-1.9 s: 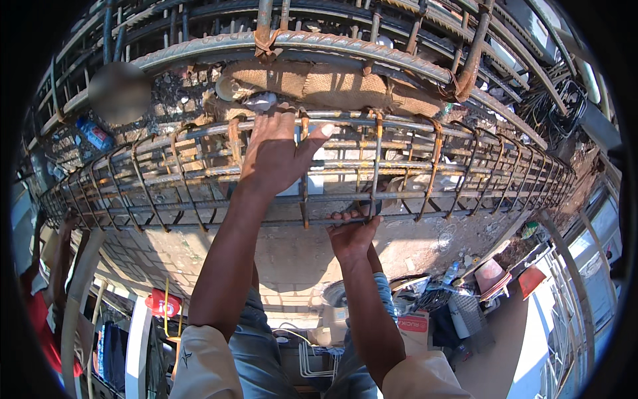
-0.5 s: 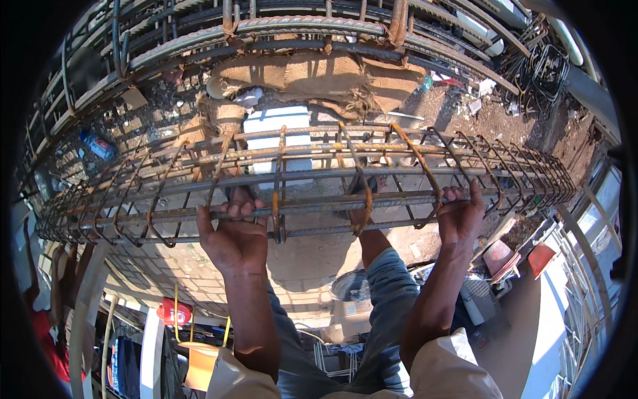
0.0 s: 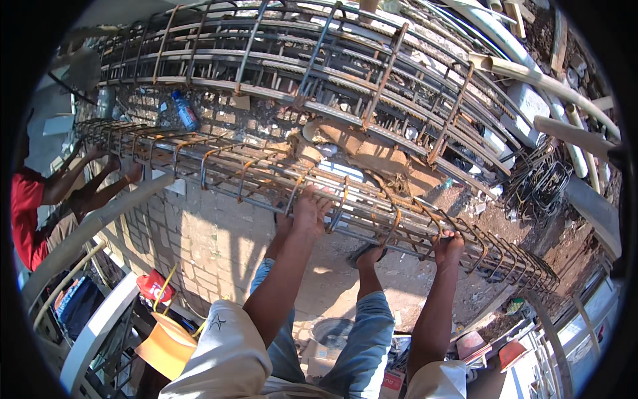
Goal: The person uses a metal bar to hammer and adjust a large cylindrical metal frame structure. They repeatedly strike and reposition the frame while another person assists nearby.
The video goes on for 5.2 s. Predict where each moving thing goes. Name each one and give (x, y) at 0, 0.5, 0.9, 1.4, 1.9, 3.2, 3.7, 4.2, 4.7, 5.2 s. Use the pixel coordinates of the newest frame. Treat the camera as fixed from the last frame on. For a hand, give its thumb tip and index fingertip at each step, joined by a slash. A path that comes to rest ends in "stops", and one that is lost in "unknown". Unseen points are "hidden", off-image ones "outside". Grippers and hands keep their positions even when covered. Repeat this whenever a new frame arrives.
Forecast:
long rusty rebar cage: (329, 199) (191, 332) (145, 319) (119, 397) (119, 397) (445, 266) (433, 267) (96, 130) stops
left hand: (310, 182)/(318, 184) (242, 334)/(250, 338) (227, 317)/(232, 315) (215, 358)/(219, 358) (156, 309)/(162, 305) (319, 208)/(296, 188) (311, 210)/(293, 189) (211, 300)/(212, 309) (198, 330)/(206, 330) (177, 317)/(184, 319)
right hand: (457, 231)/(453, 233) (430, 249)/(427, 249) (387, 314)/(389, 310) (253, 340)/(265, 336) (243, 343)/(249, 339) (421, 253)/(405, 259) (402, 246)/(394, 247) (392, 303)/(391, 309) (206, 275)/(217, 273) (165, 246)/(171, 238)

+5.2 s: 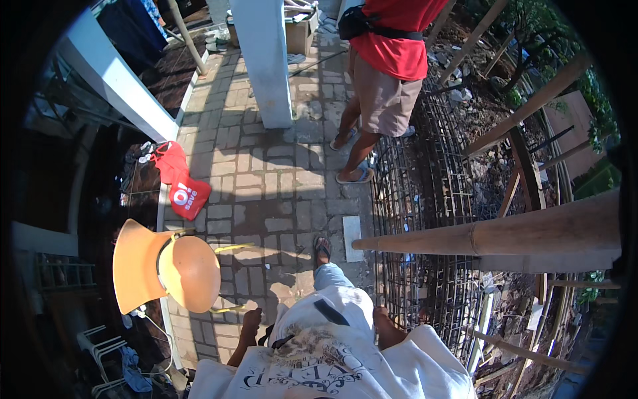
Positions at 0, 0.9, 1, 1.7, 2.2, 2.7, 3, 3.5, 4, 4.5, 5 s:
long steel bending pipe: (319, 62) (319, 62) (319, 62) (319, 62) (319, 62) (319, 65) (317, 57) (321, 25) (354, 18) (375, 23) (363, 37)
left hand: (258, 308)/(260, 315) (176, 163)/(180, 168) (168, 134)/(171, 138) (180, 89)/(179, 92) (246, 26)/(243, 28) (264, 38)/(260, 37) (263, 42)/(261, 40) (320, 25)/(330, 24) (357, 16)/(354, 17) (384, 10)/(381, 9) (378, 35)/(373, 36)
right hand: (366, 307)/(370, 308) (275, 132)/(278, 137) (258, 115)/(262, 120) (264, 46)/(263, 51) (281, 52)/(280, 57) (290, 78)/(294, 83) (290, 68)/(293, 72) (327, 18)/(326, 18) (349, 15)/(346, 19) (339, 25)/(335, 29) (337, 16)/(331, 18)

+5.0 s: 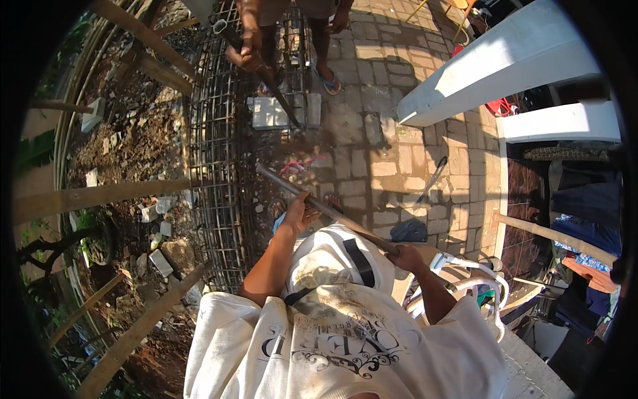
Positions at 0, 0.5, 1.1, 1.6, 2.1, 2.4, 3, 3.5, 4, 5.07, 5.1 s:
long steel bending pipe: (329, 211) (331, 242) (314, 235) (312, 221) (299, 195) (299, 193) (298, 196) (292, 190) (295, 203) (313, 196) (313, 197)
left hand: (306, 190)/(313, 197) (252, 207)/(250, 211) (292, 227)/(286, 234) (300, 239)/(294, 244) (309, 198)/(300, 199) (301, 204)/(295, 202) (301, 209)/(297, 207) (299, 196)/(301, 203) (291, 202)/(290, 207) (304, 268)/(305, 271) (305, 269)/(306, 273)
right hand: (385, 257)/(393, 255) (329, 293)/(337, 297) (315, 290)/(318, 295) (314, 275)/(320, 277) (304, 248)/(311, 244) (300, 249)/(307, 244) (306, 251)/(313, 245) (295, 247)/(300, 248) (294, 261)/(291, 269) (294, 283)/(295, 281) (293, 283)/(294, 279)

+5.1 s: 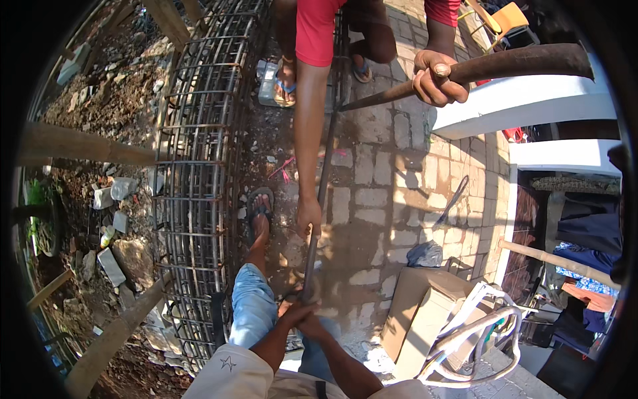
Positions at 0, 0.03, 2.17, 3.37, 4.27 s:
long steel bending pipe: (321, 199) (322, 200) (303, 208) (314, 220) (311, 218)
dark steel pipe with split end: (439, 78) (439, 78) (418, 39) (444, 78) (394, 45)
left hand: (311, 297)/(309, 300) (312, 298)/(310, 302) (295, 310)/(290, 320) (317, 316)/(313, 323) (310, 329)/(300, 326)

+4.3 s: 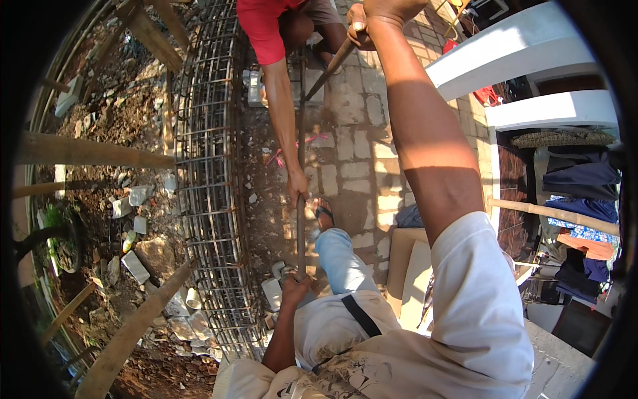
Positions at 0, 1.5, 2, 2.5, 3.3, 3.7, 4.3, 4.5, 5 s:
long steel bending pipe: (301, 190) (292, 184) (290, 183) (297, 188) (300, 202) (302, 208) (305, 194) (299, 195) (287, 198)
dark steel pipe with split end: (349, 45) (377, 33) (363, 21) (351, 11) (374, 111) (362, 120) (372, 132) (366, 135) (365, 141)
left hand: (312, 278)/(304, 279) (288, 275)/(282, 280) (281, 286)/(274, 290) (298, 287)/(290, 289) (307, 269)/(298, 272) (311, 276)/(297, 276) (294, 259)/(310, 259) (291, 261)/(302, 260) (271, 246)/(278, 245)

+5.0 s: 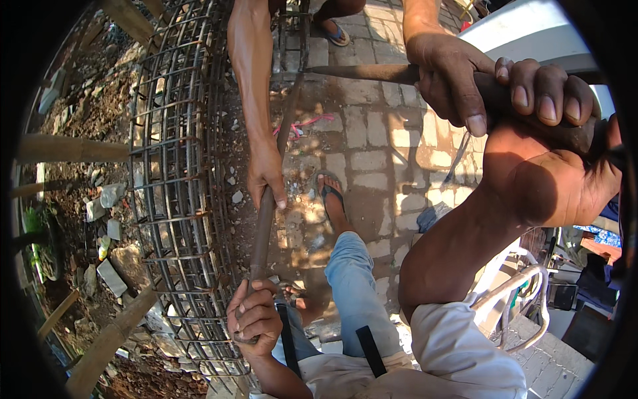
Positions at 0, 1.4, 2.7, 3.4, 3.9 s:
long steel bending pipe: (267, 199) (307, 79) (280, 116) (279, 59) (288, 79)
dark steel pipe with split end: (429, 76) hidden (488, 4) outside (510, 21)
left hand: (242, 282)/(252, 284) (216, 159)/(268, 138) (270, 314)/(216, 257) (97, 340)/(167, 251) (62, 270)/(118, 201)

